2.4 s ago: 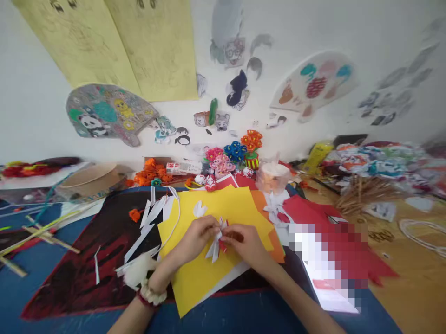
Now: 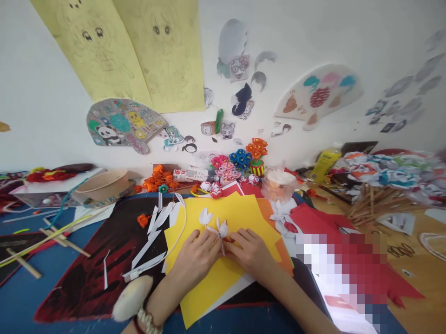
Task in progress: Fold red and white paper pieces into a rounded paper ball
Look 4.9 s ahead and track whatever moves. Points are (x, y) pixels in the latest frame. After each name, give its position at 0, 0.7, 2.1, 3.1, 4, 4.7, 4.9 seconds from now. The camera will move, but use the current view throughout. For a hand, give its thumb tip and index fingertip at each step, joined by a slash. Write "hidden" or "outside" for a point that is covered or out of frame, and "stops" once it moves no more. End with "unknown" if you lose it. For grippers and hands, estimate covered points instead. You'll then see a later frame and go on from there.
left hand: (221, 247)/(218, 247) (214, 241)/(225, 235) (221, 263)/(221, 261) (220, 258)/(225, 252) (227, 247)/(224, 253) (225, 252)/(224, 254) (224, 249)/(224, 248)
right hand: (225, 245)/(228, 249) (232, 237)/(225, 235) (226, 255)/(226, 258) (234, 248)/(226, 250) (238, 245)/(228, 251) stops

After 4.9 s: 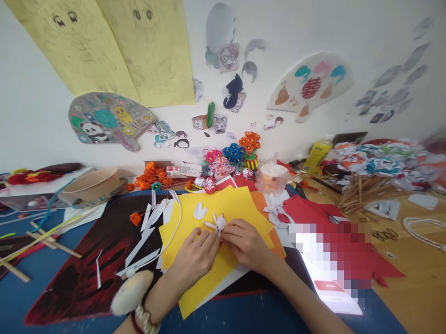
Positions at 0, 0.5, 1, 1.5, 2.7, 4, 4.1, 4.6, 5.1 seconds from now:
red and white folded paper ball: (219, 225) (224, 227) (223, 225) (225, 228) (224, 222) (221, 236) (221, 236) (219, 233) (223, 227)
left hand: (216, 243)/(217, 243) (223, 237)/(224, 239) (224, 227)/(223, 236) (224, 227)/(225, 237) (218, 230)/(220, 221) (218, 229)/(214, 237) (217, 229)/(214, 238) (213, 223)/(213, 228) (224, 239)/(227, 235)
right hand: (228, 238)/(220, 245) (230, 232)/(226, 236) (228, 231)/(229, 234) (230, 233)/(230, 244) (236, 224)/(231, 226) (221, 238)/(222, 222) (220, 240)/(221, 222) (229, 228)/(226, 221) (222, 235)/(230, 245)

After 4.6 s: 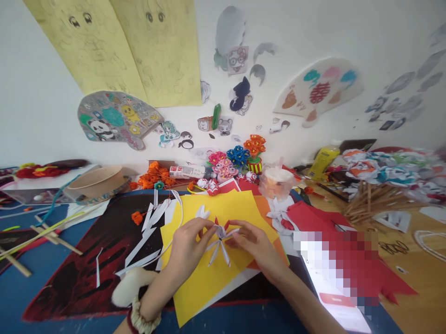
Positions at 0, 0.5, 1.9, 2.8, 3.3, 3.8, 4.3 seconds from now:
left hand: (216, 226)/(216, 231) (226, 243)/(229, 239) (223, 244)/(227, 242) (220, 240)/(220, 245) (216, 237)/(218, 242) (215, 233)/(217, 239) (210, 227)/(212, 234)
right hand: (232, 232)/(229, 224) (224, 239)/(232, 250) (232, 241)/(225, 243) (255, 221)/(250, 210) unknown

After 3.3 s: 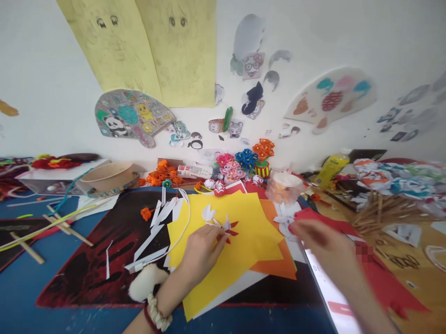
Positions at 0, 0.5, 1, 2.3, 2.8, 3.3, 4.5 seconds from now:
left hand: (224, 237)/(226, 242) (224, 233)/(225, 239) (219, 227)/(220, 234) (227, 243)/(233, 237) (227, 243)/(236, 237) (229, 245)/(237, 239) (230, 242)/(234, 241)

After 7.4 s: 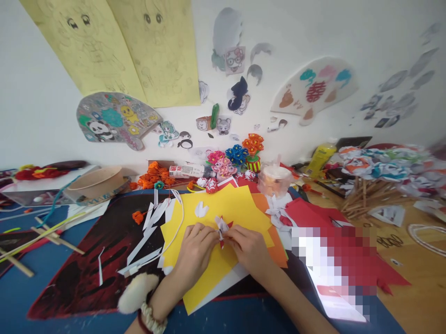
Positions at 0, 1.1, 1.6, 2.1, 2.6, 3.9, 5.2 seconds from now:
left hand: (215, 238)/(222, 241) (211, 226)/(216, 230) (220, 233)/(223, 237) (219, 229)/(219, 236) (216, 230)/(217, 237) (219, 233)/(220, 238) (218, 235)/(220, 238)
right hand: (228, 235)/(223, 239) (228, 233)/(225, 234) (228, 237)/(224, 235) (228, 237)/(223, 236) (226, 240)/(221, 239) (227, 239)/(227, 249) (227, 239)/(226, 248)

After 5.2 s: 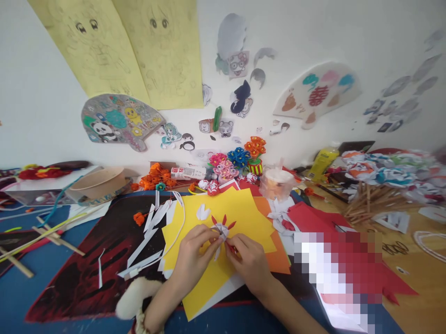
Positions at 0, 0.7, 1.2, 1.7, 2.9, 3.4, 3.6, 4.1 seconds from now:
right hand: (229, 242)/(228, 252) (230, 237)/(228, 241) (230, 238)/(230, 243) (229, 238)/(229, 243) (227, 243)/(222, 240) stops

